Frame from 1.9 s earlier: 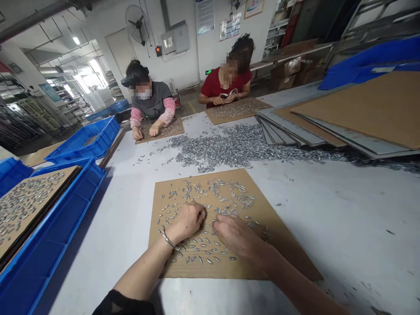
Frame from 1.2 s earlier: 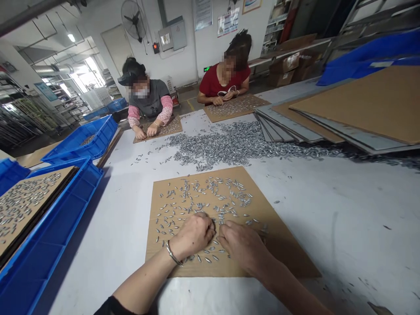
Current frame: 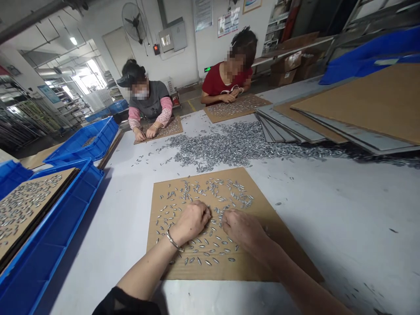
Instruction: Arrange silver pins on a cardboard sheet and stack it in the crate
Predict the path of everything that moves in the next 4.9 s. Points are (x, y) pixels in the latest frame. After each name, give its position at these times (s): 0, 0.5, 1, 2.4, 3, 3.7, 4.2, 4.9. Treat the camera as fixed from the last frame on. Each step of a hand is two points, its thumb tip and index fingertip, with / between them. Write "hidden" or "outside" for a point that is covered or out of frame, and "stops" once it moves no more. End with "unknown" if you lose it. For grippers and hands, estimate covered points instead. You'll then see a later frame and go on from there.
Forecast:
left hand: (207, 214)/(208, 221) (207, 217)/(208, 222) (185, 209)/(188, 215) (189, 244)/(192, 251) (196, 247)/(199, 252) (191, 247)/(195, 251) stops
right hand: (228, 219)/(226, 224) (220, 218)/(219, 225) (226, 218)/(224, 225) (254, 228)/(254, 237) (265, 243)/(267, 254) (248, 248)/(251, 258) (255, 222)/(255, 229) (255, 250)/(251, 256)

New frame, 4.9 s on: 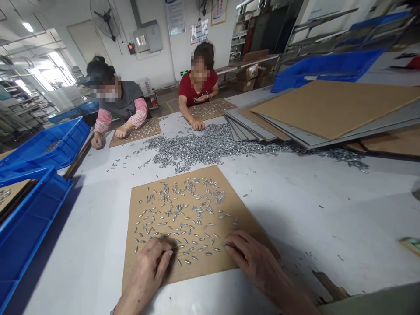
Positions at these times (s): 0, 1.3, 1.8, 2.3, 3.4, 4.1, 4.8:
right hand: (229, 243)/(226, 249) (229, 233)/(231, 243) (224, 214)/(225, 222) (225, 227)/(226, 236) (215, 224)/(221, 233) (224, 207)/(223, 214) (236, 220)/(230, 225)

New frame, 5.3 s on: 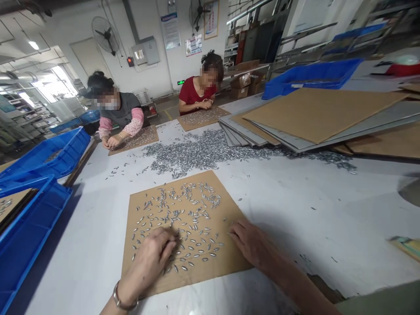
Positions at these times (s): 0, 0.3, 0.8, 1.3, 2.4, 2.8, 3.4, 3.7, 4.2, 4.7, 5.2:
small silver pin: hidden (229, 239) (238, 243) stops
left hand: (173, 239)/(178, 244) (185, 218)/(188, 223) (200, 208)/(205, 208) (204, 199)/(208, 201) (213, 220)/(213, 222) (214, 223)/(212, 229) (206, 211)/(210, 216) (202, 213)/(206, 218) (213, 219)/(213, 223) (213, 219)/(216, 225) (218, 216)/(221, 221)
right hand: (232, 231)/(233, 241) (232, 232)/(233, 241) (225, 214)/(218, 219) (230, 208)/(225, 215) (230, 226)/(226, 230) (226, 227)/(225, 236) (224, 218)/(222, 223) (236, 224)/(238, 235) (234, 217)/(233, 225) (231, 216)/(231, 224) (244, 232)/(245, 241)

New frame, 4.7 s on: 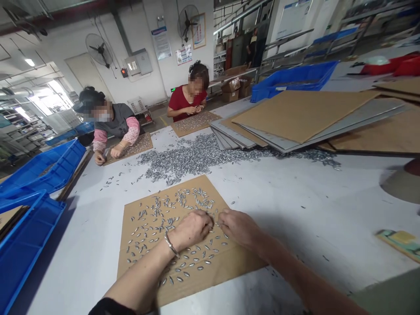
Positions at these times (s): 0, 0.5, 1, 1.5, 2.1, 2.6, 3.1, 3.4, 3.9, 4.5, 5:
left hand: (207, 225)/(210, 231) (212, 221)/(215, 226) (215, 221)/(216, 227) (200, 210)/(203, 216) (183, 209)/(186, 214) (198, 202)/(199, 204) (198, 202)/(200, 203) (199, 209)/(202, 216) (195, 212)/(200, 217) (203, 209)/(203, 212) (205, 212)/(207, 216)
right hand: (224, 220)/(225, 229) (237, 237)/(240, 246) (233, 226)/(232, 234) (226, 216)/(225, 222) (213, 203)/(213, 210) (228, 216)/(228, 220) (227, 251)/(227, 262) (237, 250)/(229, 245) (221, 215)/(221, 223) (211, 208)/(211, 213) (231, 215)/(230, 221)

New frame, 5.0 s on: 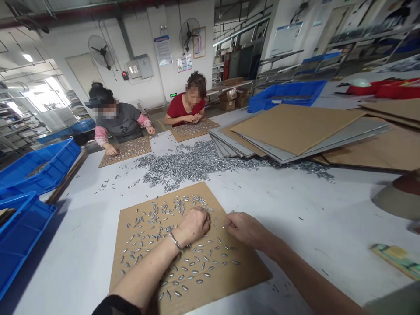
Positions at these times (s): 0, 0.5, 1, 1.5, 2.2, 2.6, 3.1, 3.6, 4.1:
left hand: (205, 221)/(207, 225) (207, 224)/(208, 230) (205, 215)/(209, 220) (206, 220)/(207, 225) (192, 210)/(196, 214) (199, 214)/(203, 218) (208, 218)/(208, 221) (206, 219)/(207, 222) (205, 215)/(207, 219)
right hand: (232, 226)/(230, 231) (224, 219)/(222, 225) (223, 219)/(221, 223) (228, 214)/(228, 221) (217, 209)/(216, 213) (222, 211)/(220, 216) (230, 206)/(229, 211) (231, 207)/(230, 212) (232, 208)/(231, 213)

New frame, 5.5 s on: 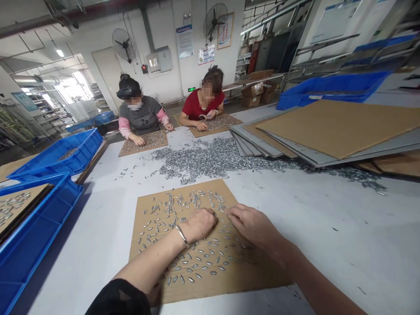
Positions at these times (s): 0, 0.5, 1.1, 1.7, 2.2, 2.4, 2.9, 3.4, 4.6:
small silver pin: (227, 211) (252, 211) (252, 211) (252, 211) (252, 210) (239, 248) hidden hidden hidden
left hand: (206, 223)/(209, 229) (206, 221)/(209, 226) (207, 221)/(206, 224) (213, 229)/(213, 233) (207, 226)/(208, 231) (213, 226)/(213, 229) (233, 249)/(231, 255) unknown
right hand: (231, 213)/(229, 220) (257, 211)/(254, 212) (258, 211)/(253, 212) (258, 211)/(254, 213) (259, 214)/(253, 215) (244, 246)/(243, 255) (245, 244)/(247, 255) (245, 243)/(247, 253) (241, 258)/(243, 269)

